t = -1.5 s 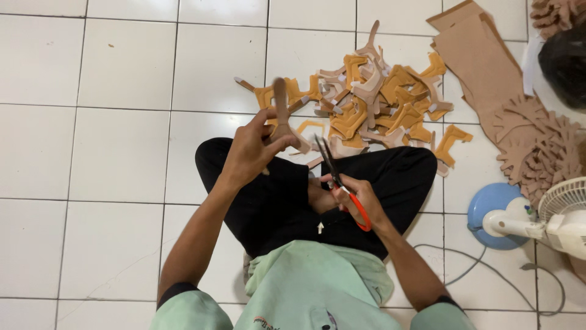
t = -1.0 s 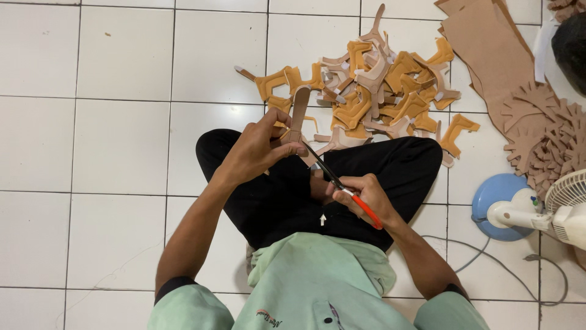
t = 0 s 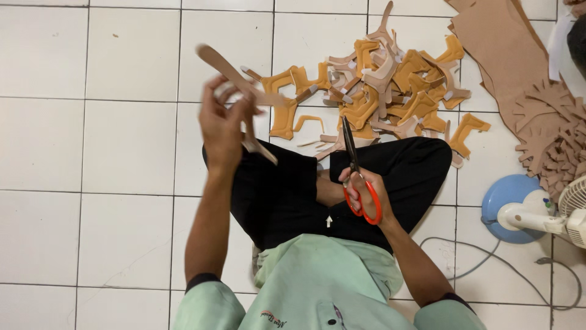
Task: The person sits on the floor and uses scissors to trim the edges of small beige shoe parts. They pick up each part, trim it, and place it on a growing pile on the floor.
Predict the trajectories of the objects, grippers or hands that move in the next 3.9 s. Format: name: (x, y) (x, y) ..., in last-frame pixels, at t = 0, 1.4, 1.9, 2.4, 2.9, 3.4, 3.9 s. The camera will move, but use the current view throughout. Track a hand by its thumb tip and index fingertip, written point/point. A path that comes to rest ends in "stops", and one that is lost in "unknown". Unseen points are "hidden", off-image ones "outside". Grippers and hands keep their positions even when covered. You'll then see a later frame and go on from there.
orange-handled scissors: (356, 171) (343, 167) (369, 152) (377, 140) (353, 156) (368, 138) (368, 144)
beige Y-shaped shoe part: (249, 95) (214, 58) stops
beige Y-shaped shoe part with yellow backing: (284, 119) (329, 124) (345, 142) (343, 116) (333, 132) (340, 98) (346, 124)
left hand: (247, 98)/(234, 80) (308, 117)/(304, 113) (322, 131)/(318, 123) (314, 129)/(310, 113) (317, 133)/(310, 116) (329, 146)/(330, 135) (334, 130)/(335, 127)
right hand: (354, 173)/(341, 182) (356, 171)/(333, 180) (354, 159)/(350, 154) (357, 138)/(372, 124) (335, 170)/(360, 147) (348, 147)/(353, 134) (346, 141)/(358, 134)

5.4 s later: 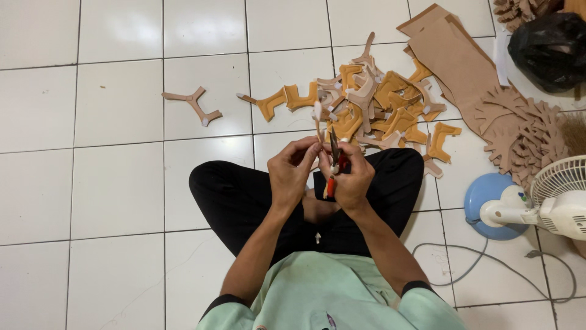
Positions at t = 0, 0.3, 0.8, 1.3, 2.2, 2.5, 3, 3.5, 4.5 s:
orange-handled scissors: (335, 163) (352, 151) (333, 185) (331, 186) (340, 168) (338, 167) (323, 191) (325, 194) (332, 174)
beige Y-shaped shoe part with yellow backing: (320, 138) (324, 171) (301, 163) (300, 162) (294, 141) (260, 143) (255, 149) (255, 150) (262, 136)
left hand: (318, 147)/(317, 137) (313, 151)/(315, 151) (294, 142)/(294, 141) (295, 144)/(294, 142) (300, 152)/(290, 148) (284, 140)/(288, 137) (281, 146)/(281, 144) (281, 149)/(281, 144) (286, 146)/(280, 140)
right hand: (319, 153)/(333, 143) (323, 158)/(334, 148) (336, 189)/(326, 198) (343, 184)/(325, 200) (320, 166)/(331, 150) (318, 173)/(331, 157) (323, 197)/(313, 200) (327, 199)/(314, 203) (324, 183)/(320, 177)

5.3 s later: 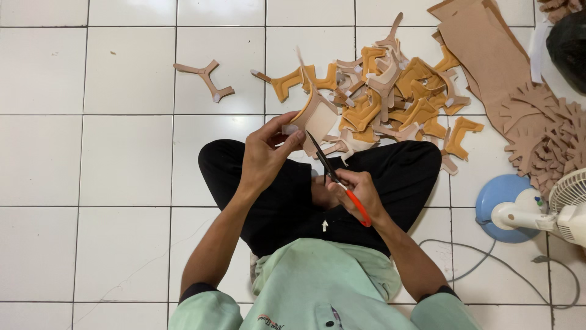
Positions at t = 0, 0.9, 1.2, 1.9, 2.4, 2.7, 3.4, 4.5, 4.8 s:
orange-handled scissors: (335, 179) (337, 182) (340, 175) (340, 176) (340, 178) (335, 168) (348, 172) (341, 184) (342, 186)
beige Y-shaped shoe part with yellow backing: (313, 112) (316, 109) (328, 107) (319, 112) (312, 122) (329, 145) (291, 123) (314, 152) (313, 154)
left hand: (302, 135)/(299, 113) (305, 134)/(306, 120) (320, 141)/(317, 126) (314, 123)/(315, 116) (304, 121)/(302, 113) (314, 139)/(312, 135) (299, 131)/(294, 115) (307, 145)/(305, 140) (309, 147)/(306, 145)
right hand: (328, 187)/(329, 189) (335, 189)/(330, 194) (340, 177)/(330, 183) (340, 182)/(328, 186) (338, 184)/(331, 192) (338, 176)/(324, 177) (345, 182)/(338, 180) (343, 197)/(335, 200) (342, 194)/(338, 204)

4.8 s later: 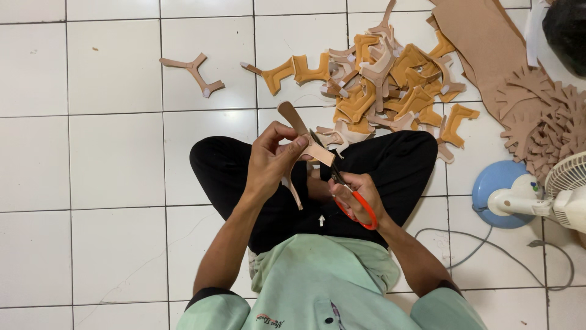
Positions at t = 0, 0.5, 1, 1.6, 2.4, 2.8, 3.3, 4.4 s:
orange-handled scissors: (338, 178) (341, 164) (349, 161) (355, 145) (355, 108) (350, 137) (345, 163) (376, 122)
beige Y-shaped shoe part with yellow backing: (308, 147) (204, 65) stops
beige Y-shaped shoe part with yellow backing: (311, 73) (311, 73) (311, 73) (320, 68) (324, 96) (262, 64) (326, 113) (321, 119)
left hand: (303, 140)/(300, 137) (201, 69)/(185, 57) (294, 79)/(289, 66) (305, 82)/(307, 77) (295, 110)/(300, 105) (262, 85)/(266, 82) (307, 116)/(303, 112) (296, 124)/(285, 104)
right hand: (338, 186)/(335, 196) (342, 169)/(335, 182) (348, 167)/(340, 178) (348, 138)/(345, 151) (336, 114)/(341, 105) (335, 135)/(343, 128) (354, 168)/(335, 173) (354, 124)/(366, 113)

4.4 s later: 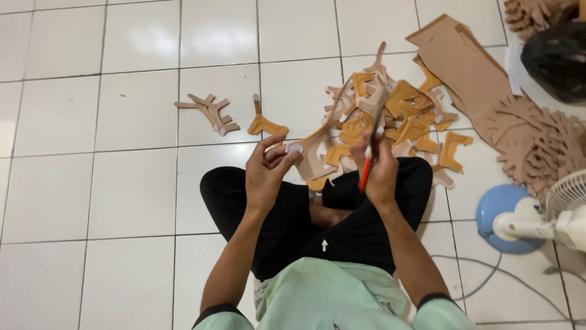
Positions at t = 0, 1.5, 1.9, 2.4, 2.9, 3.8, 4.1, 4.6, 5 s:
orange-handled scissors: (370, 151) (343, 176) (360, 166) (352, 167) (336, 203) (333, 178) (338, 181) (353, 157) (340, 200)
beige Y-shaped shoe part with yellow backing: (313, 148) (312, 141) (320, 149) (302, 126) (281, 123) (320, 149) (328, 161) (330, 191) (310, 179)
left hand: (296, 155)/(286, 138) (318, 156)/(318, 152) (326, 169)/(322, 159) (317, 167)/(316, 168) (300, 162)/(301, 162) (321, 155)/(316, 139) (315, 156)/(316, 148) (313, 157)/(319, 154) (302, 152)/(302, 147)
right hand: (349, 153)/(360, 144) (328, 168)/(337, 161) (338, 167)/(347, 161) (331, 174)/(337, 166) (352, 197)/(328, 218) (325, 166)/(337, 152) (325, 173)/(336, 160) (333, 167)/(339, 155) (351, 201)/(333, 212)

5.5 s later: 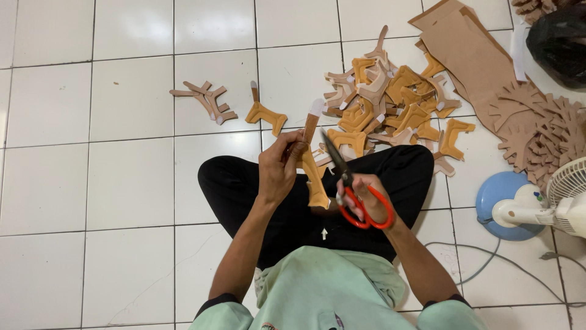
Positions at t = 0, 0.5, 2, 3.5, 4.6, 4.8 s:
orange-handled scissors: (347, 181) (371, 154) (333, 184) (336, 182) (332, 187) (332, 188)
beige Y-shaped shoe part with yellow backing: (310, 167) (339, 165) (271, 140) (289, 139) (306, 129) (309, 129)
left hand: (304, 144)/(304, 138) (242, 117)/(240, 111) (297, 142)/(290, 130) (298, 151)/(303, 142) (300, 146)/(297, 123) (299, 150)/(297, 126)
right hand: (355, 180)/(341, 193) (345, 165)/(354, 158) (335, 191)/(326, 198) (340, 187)/(327, 191) (330, 196)/(326, 199) (329, 198)/(329, 203)

